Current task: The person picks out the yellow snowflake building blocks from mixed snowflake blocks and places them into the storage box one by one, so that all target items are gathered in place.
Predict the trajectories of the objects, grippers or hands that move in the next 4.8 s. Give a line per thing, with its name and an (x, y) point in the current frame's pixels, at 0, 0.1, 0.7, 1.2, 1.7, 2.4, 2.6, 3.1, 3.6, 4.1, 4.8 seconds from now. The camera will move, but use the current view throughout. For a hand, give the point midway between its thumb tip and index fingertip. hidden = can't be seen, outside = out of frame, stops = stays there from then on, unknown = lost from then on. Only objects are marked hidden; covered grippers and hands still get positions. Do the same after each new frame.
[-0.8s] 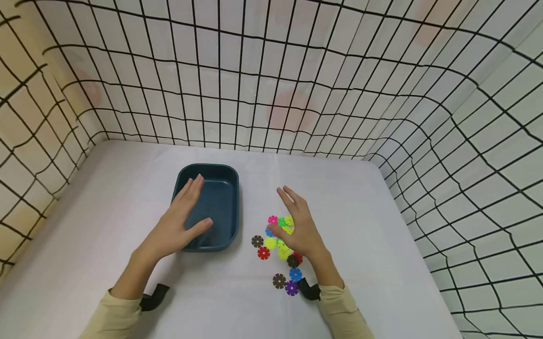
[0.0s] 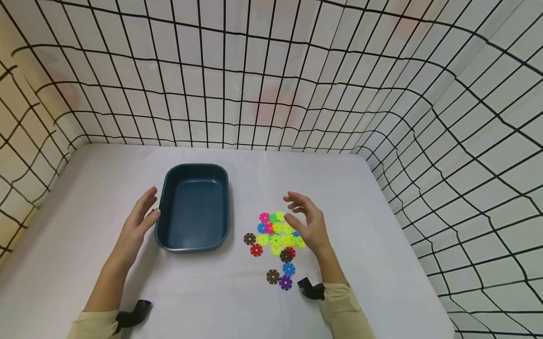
left hand: (164, 198) (164, 199) (167, 203) (169, 208) stops
right hand: (291, 206) (293, 208) (308, 221) (308, 225) (306, 232) (303, 239) stops

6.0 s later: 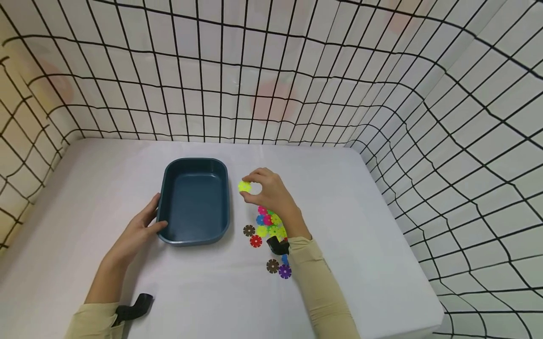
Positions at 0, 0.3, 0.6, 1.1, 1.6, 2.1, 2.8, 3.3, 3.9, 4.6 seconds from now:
yellow snowflake block: (244, 186) (213, 166) (195, 161) (179, 172) (178, 181) (180, 187) stops
right hand: (247, 188) (216, 168) (198, 161) (181, 172) (184, 184) (185, 192) (194, 162) (259, 174) (283, 205) (282, 211)

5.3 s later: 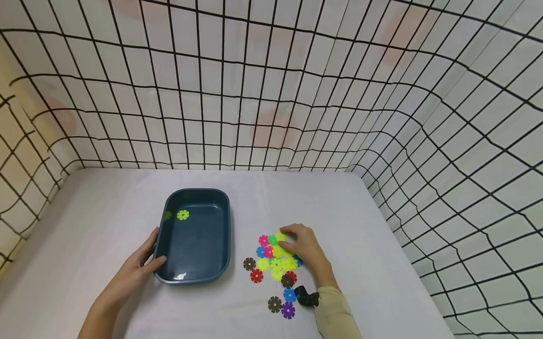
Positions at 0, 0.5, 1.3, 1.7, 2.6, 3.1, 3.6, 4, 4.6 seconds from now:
yellow snowflake block: (281, 237) (281, 237) (276, 233) (271, 225) (218, 198) (195, 194) (191, 203) (192, 211) (193, 215)
right hand: (283, 236) (282, 236) (278, 231) (273, 224) (221, 197) (198, 192) (193, 201) (194, 209) (196, 212)

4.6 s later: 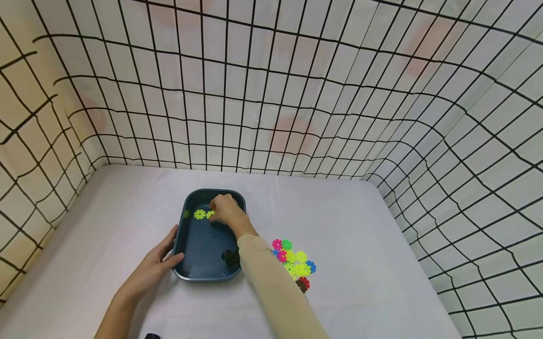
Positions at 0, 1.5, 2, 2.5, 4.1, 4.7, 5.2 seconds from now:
right hand: (213, 212) (232, 202) (265, 214) (289, 230) (294, 255) stops

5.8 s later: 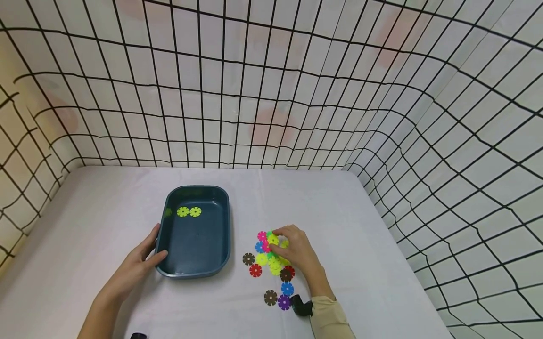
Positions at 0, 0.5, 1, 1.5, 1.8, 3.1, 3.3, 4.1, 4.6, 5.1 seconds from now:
yellow snowflake block: (273, 239) (269, 233) (255, 226) (231, 217) (225, 216) (182, 204) (180, 208) (180, 219) (180, 220) (182, 223)
right hand: (274, 239) (270, 233) (257, 226) (235, 217) (228, 216) (183, 204) (181, 207) (182, 219) (180, 219) (180, 208)

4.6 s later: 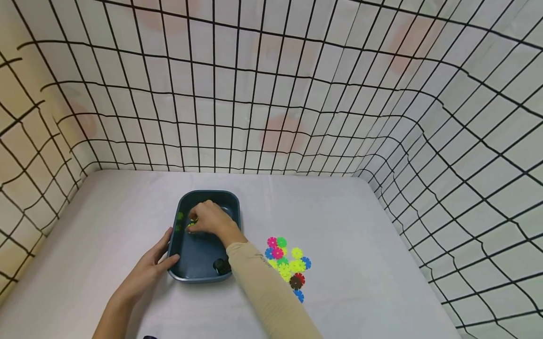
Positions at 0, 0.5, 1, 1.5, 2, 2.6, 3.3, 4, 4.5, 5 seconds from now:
yellow snowflake block: (288, 267) (288, 267) (288, 267) (288, 267) (288, 267) (288, 267) (288, 267) (287, 269) (284, 267) (270, 250)
right hand: (192, 224) (192, 213) (222, 203) (262, 218) (280, 249) (284, 265) (285, 266) (286, 269) (283, 267) (272, 249)

